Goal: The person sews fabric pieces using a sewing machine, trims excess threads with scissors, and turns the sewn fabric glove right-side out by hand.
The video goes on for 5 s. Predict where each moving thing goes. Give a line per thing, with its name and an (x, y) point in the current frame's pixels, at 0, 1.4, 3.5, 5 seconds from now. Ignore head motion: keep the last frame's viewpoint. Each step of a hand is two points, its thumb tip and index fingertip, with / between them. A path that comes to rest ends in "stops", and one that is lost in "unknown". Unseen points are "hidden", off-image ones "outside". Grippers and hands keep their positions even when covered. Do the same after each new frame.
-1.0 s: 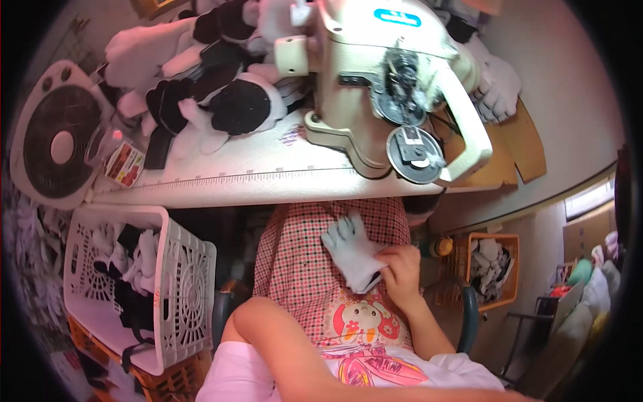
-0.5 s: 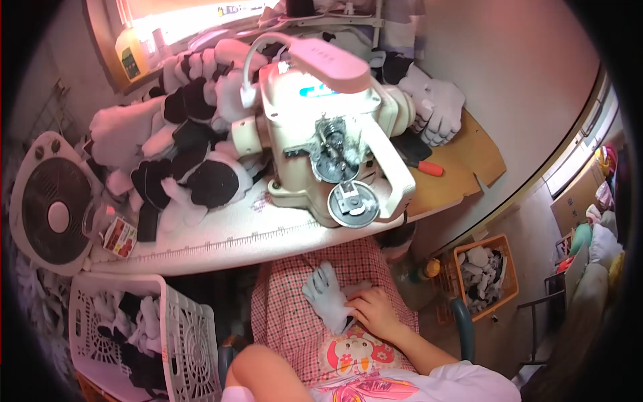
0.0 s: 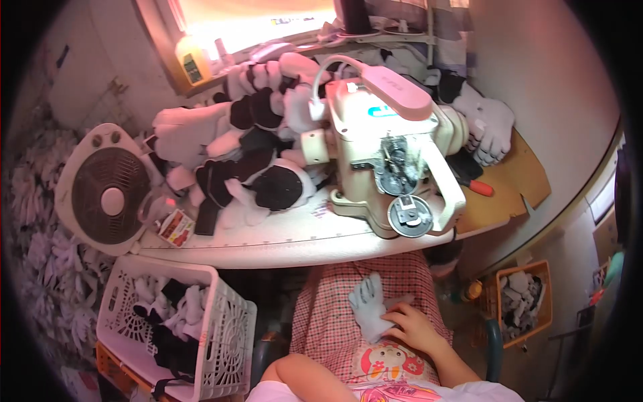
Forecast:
right hand: (384, 336)/(383, 320) (466, 115)/(449, 110) unknown

